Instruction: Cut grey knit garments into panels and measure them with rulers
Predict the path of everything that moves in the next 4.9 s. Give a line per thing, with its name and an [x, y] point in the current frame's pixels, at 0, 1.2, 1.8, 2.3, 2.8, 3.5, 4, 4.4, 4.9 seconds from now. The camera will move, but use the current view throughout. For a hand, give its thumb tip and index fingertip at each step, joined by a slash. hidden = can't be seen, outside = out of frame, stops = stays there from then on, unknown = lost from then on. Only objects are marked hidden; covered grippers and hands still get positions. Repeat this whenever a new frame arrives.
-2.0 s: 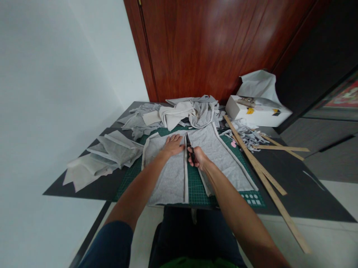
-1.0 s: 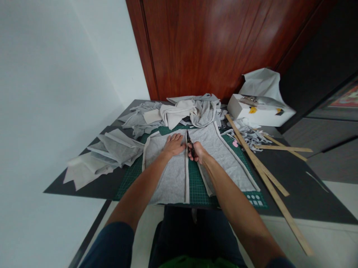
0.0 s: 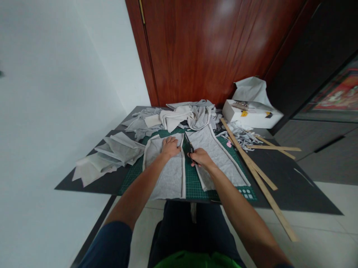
black scissors: [190, 148] hidden [195, 153] stops
grey knit fabric piece: [166, 168] [167, 167] [167, 166] [175, 162] [191, 153] [205, 148] [218, 155] [234, 150] [247, 148]
left hand: [179, 147]/[179, 141] [165, 160]/[167, 158] [148, 155]/[148, 153] [152, 145]/[154, 138] [171, 134]/[171, 138] [200, 137]/[199, 133] [218, 146]/[216, 140] [231, 152]/[232, 147] [248, 150]/[246, 148]

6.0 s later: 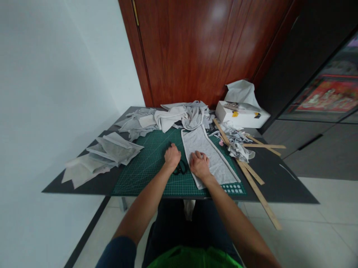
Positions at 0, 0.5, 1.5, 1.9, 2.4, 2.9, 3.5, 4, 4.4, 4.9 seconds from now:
black scissors: [176, 162] [159, 157] [153, 156] stops
tapered grey knit panel: [207, 156] [200, 158] [192, 162] [192, 164] [188, 164] [191, 162] [188, 160] [187, 159] [187, 162] [187, 162]
short wooden ruler: [249, 168] [249, 168] [249, 168] [249, 168] [249, 168] [249, 168] [249, 167] [234, 160] [218, 155] [214, 156]
long wooden ruler: [243, 167] [243, 167] [243, 167] [243, 167] [243, 167] [243, 167] [241, 160] [233, 160] [220, 160] [235, 159]
left hand: [177, 152]/[174, 148] [158, 148]/[157, 145] [184, 155]/[184, 150] [177, 158]/[178, 153] [182, 166]/[183, 159] [185, 167]/[185, 160] [202, 158]/[203, 158] [204, 154]/[206, 156] [214, 146]/[216, 148] [206, 146]/[207, 146]
right hand: [192, 160]/[190, 155] [195, 162]/[187, 157] [200, 160]/[200, 152] [207, 159]/[207, 152] [195, 164]/[192, 154] [211, 160]/[207, 154] [230, 152]/[231, 150] [225, 150]/[228, 146] [212, 150]/[213, 146] [224, 149]/[224, 146]

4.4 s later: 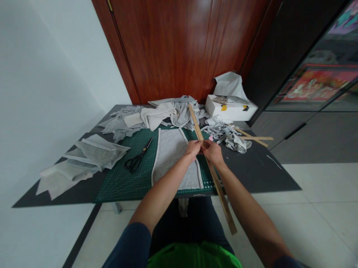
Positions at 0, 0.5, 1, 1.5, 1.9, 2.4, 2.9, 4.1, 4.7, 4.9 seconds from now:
short wooden ruler: [205, 153] [201, 153] [189, 153] [180, 157] [191, 162] [194, 166] [186, 179] [194, 180] stops
long wooden ruler: [208, 157] [223, 155] [236, 157] [240, 161] stops
left hand: [203, 142]/[205, 144] [195, 143]/[195, 143] [183, 144]/[182, 145] [172, 159]/[173, 159] [162, 182]/[164, 172] [148, 185]/[157, 172] [149, 181]/[158, 172] [175, 185]/[175, 183] [176, 187]/[174, 185] [177, 188]/[175, 186]
right hand: [201, 146]/[202, 142] [213, 145]/[213, 142] [219, 146]/[218, 143] [185, 163]/[179, 158] [192, 166]/[186, 161] [196, 169]/[188, 166] [188, 181]/[182, 184] [212, 182]/[207, 179] [210, 184]/[205, 179] [214, 185]/[210, 180]

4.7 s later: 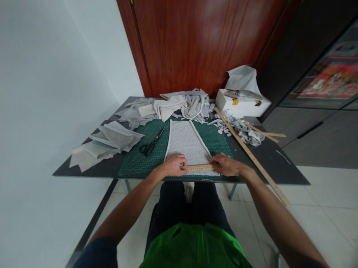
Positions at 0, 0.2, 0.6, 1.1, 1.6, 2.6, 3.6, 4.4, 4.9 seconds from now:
short wooden ruler: [201, 167] [202, 168] [199, 169] [195, 172] stops
left hand: [185, 171]/[183, 169] [186, 172]/[184, 170] [187, 173]/[185, 170] [175, 163]/[178, 163] [172, 170]/[172, 167] [170, 170]/[172, 166] [180, 146]/[181, 139] [178, 144]/[177, 137] [185, 130]/[186, 127]
right hand: [217, 171]/[212, 167] [221, 172]/[217, 168] [207, 168]/[204, 168] [209, 171]/[206, 171] [206, 172]/[203, 171] [210, 169]/[207, 172] [200, 147]/[198, 140] [208, 145]/[206, 140] [196, 121]/[195, 120]

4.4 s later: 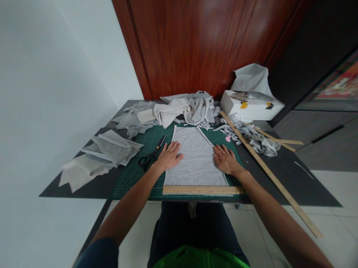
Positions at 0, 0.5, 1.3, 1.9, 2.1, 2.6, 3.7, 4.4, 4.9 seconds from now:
short wooden ruler: [203, 191] [203, 191] [203, 191] [203, 191] [203, 191] [203, 191] [201, 185] [203, 184] [203, 182]
heap of grey fabric with looped trim: [199, 109] [199, 109] [196, 100] stops
left hand: [182, 155]/[181, 145] [189, 138]/[190, 134] [191, 118]/[196, 113] [188, 128]/[192, 126] [185, 138]/[188, 136] [186, 141]/[188, 136] [168, 163]/[174, 159] stops
right hand: [215, 155]/[213, 148] [201, 128]/[199, 125] [198, 119]/[197, 116] [204, 128]/[198, 124] [200, 142]/[194, 136] [207, 143]/[203, 138] [203, 181]/[200, 179] [203, 185]/[198, 184] [203, 184]/[197, 183]

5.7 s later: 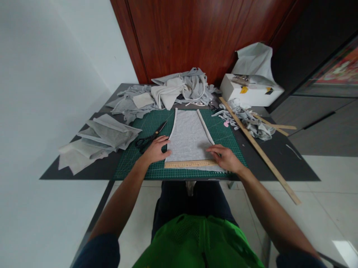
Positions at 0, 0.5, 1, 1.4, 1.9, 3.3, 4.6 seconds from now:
left hand: [170, 152]/[172, 143] [179, 165]/[177, 165] [177, 164]/[175, 163] [177, 164]/[175, 163] [177, 163]/[175, 163] [171, 162]/[172, 162] [176, 163]/[173, 169]
right hand: [211, 154]/[204, 153] [214, 153]/[209, 153] [221, 156]/[218, 158] [229, 161]/[220, 163] [221, 166]/[222, 164] [220, 166]/[218, 163] [220, 165]/[217, 162]

